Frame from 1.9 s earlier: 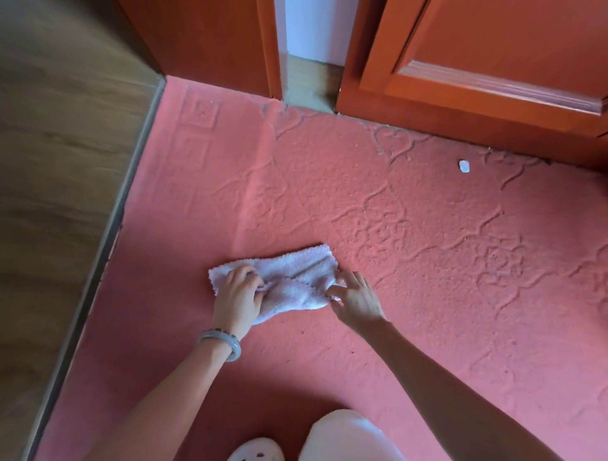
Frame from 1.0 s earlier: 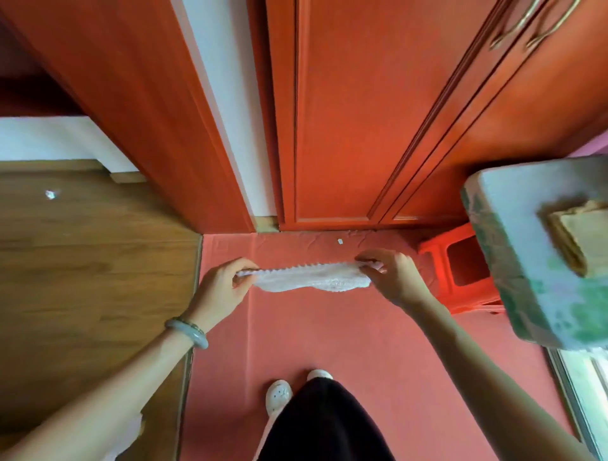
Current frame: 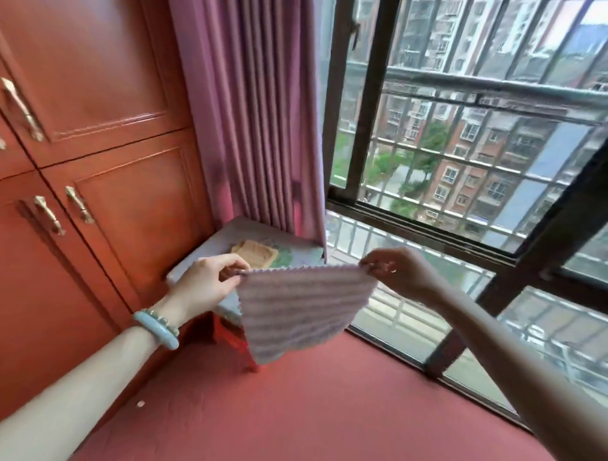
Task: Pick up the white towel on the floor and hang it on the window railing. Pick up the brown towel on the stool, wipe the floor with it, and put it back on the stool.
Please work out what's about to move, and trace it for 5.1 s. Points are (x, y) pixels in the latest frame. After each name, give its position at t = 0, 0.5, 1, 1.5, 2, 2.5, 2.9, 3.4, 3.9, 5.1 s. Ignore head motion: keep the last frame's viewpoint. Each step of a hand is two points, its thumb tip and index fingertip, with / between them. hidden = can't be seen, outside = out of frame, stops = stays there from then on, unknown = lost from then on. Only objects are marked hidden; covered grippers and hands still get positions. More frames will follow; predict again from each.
white striped towel: (299, 306) (417, 259) (432, 204) (447, 178) (440, 187) (425, 220) (421, 227) (421, 228) (418, 219) (392, 222)
left hand: (242, 280)/(250, 275) (365, 225)/(376, 221) (395, 185)/(403, 184) (416, 158)/(421, 157) (412, 180)/(415, 181) (395, 218)/(395, 219) (400, 222)/(393, 225) (414, 224)/(405, 220) (412, 214)/(400, 209) (235, 259)/(222, 249)
right hand: (374, 271)/(361, 269) (476, 245)/(467, 233) (482, 208)/(474, 201) (488, 173)/(482, 168) (476, 195)/(470, 192) (453, 235)/(452, 235) (450, 242)/(444, 241) (432, 230)/(438, 224) (424, 222)/(424, 216) (279, 240)/(274, 226)

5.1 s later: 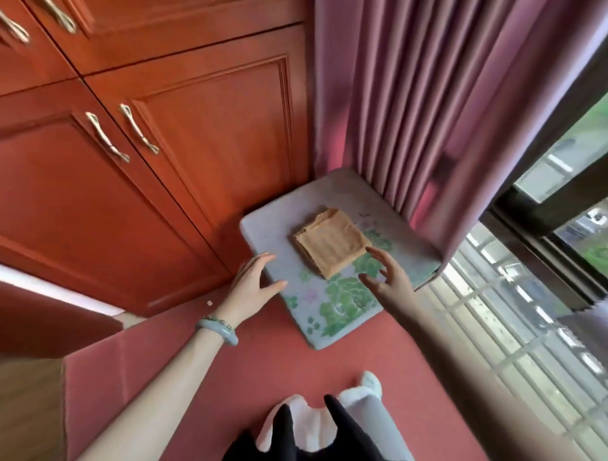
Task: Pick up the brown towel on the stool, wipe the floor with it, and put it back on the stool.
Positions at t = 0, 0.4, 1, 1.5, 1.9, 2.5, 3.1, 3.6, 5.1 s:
brown towel: (332, 242) (332, 242) (332, 242) (332, 243) (338, 233) (311, 408) outside hidden hidden
left hand: (282, 284)/(273, 257) (287, 252)/(278, 233) (313, 230)/(305, 213) (319, 231)/(311, 226) (329, 215)/(333, 212) (307, 375)/(329, 371) outside unknown
right hand: (360, 278)/(362, 249) (353, 252)/(358, 232) (343, 257)/(359, 252) (339, 253)/(340, 254) (348, 245)/(356, 243) (295, 449)/(323, 457) outside unknown

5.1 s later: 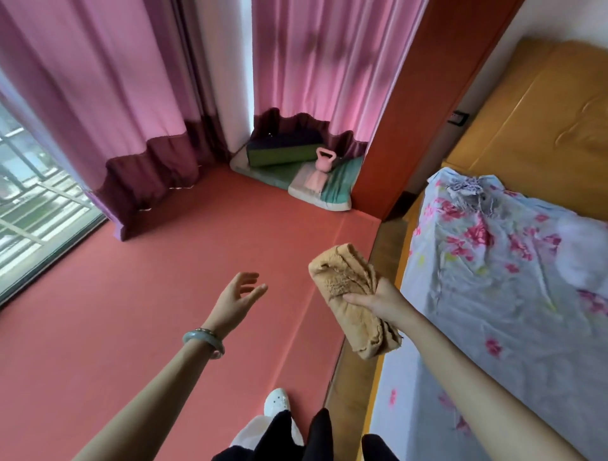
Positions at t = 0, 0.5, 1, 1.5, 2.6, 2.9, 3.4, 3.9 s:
brown towel: (351, 299) (347, 213) (333, 161) (293, 167) (245, 238) (259, 273) (232, 231) (224, 285)
left hand: (266, 285)/(260, 277) (255, 244)/(248, 234) (284, 242)/(276, 239) (258, 247)/(250, 246) (239, 284)/(227, 287) (243, 289)/(230, 288) (229, 291)/(214, 293) (237, 295)/(212, 298)
right hand: (343, 295)/(346, 277) (340, 211)/(342, 201) (328, 160)/(327, 156) (288, 168)/(288, 164) (248, 237)/(242, 235) (265, 270)/(258, 275) (233, 229)/(227, 226) (225, 282)/(217, 285)

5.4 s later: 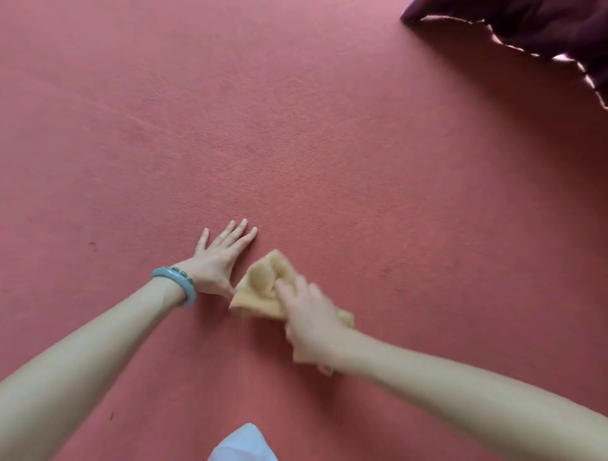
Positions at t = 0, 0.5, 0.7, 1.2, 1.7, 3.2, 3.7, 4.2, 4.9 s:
brown towel: (277, 302) (448, 240) (373, 243) (278, 270) (205, 259) (63, 255) (213, 112) (69, 195) (156, 61)
left hand: (246, 306)/(253, 224) (238, 309)/(254, 224) (239, 308)/(250, 224) (146, 289)/(123, 234) (118, 311)/(94, 243) (95, 293)/(27, 255) (111, 304)/(51, 258) (102, 278)/(23, 248) (7, 217)/outside
right hand: (295, 317)/(279, 279) (463, 238)/(465, 219) (377, 249)/(383, 219) (288, 266)/(282, 240) (215, 272)/(212, 237) (69, 248)/(67, 240) (208, 98)/(213, 79) (52, 195)/(62, 178) (130, 52)/(153, 42)

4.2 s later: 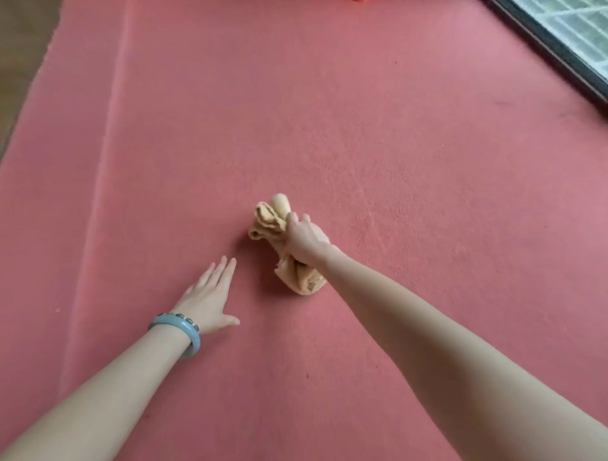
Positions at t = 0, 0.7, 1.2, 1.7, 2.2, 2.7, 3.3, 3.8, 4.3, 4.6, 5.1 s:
brown towel: (284, 243) (436, 216) (323, 193) (271, 175) (335, 144) (223, 142) (292, 99) (291, 80) (347, 62) (351, 64) (244, 89)
left hand: (242, 318)/(231, 253) (245, 244)/(231, 184) (235, 228)/(219, 177) (207, 220)/(192, 167) (208, 214)/(200, 172) (210, 204)/(193, 173) (252, 156)/(229, 115) (258, 141)/(220, 98) (273, 105)/(241, 66) (252, 114)/(245, 76) (235, 109)/(218, 82)
right hand: (277, 238)/(292, 227) (424, 200)/(447, 200) (324, 196)/(328, 184) (272, 166)/(285, 169) (337, 139)/(345, 132) (219, 138)/(228, 130) (296, 99)/(296, 89) (287, 76)/(285, 68) (340, 52)/(346, 51) (342, 54)/(354, 53) (248, 89)/(242, 84)

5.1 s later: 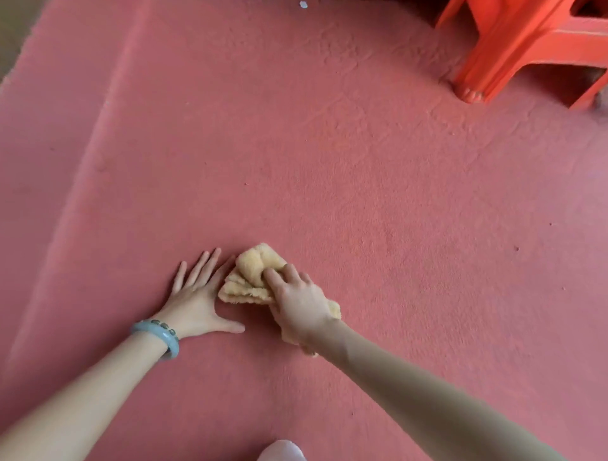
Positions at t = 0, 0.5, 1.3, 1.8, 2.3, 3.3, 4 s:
brown towel: (269, 290) (346, 231) (275, 198) (373, 192) (279, 265) (345, 333) (309, 353)
right hand: (274, 295)/(268, 274) (346, 224)/(350, 212) (279, 192)/(279, 180) (366, 183)/(383, 174) (287, 261)/(286, 247) (350, 329)/(365, 311) (310, 346)/(324, 331)

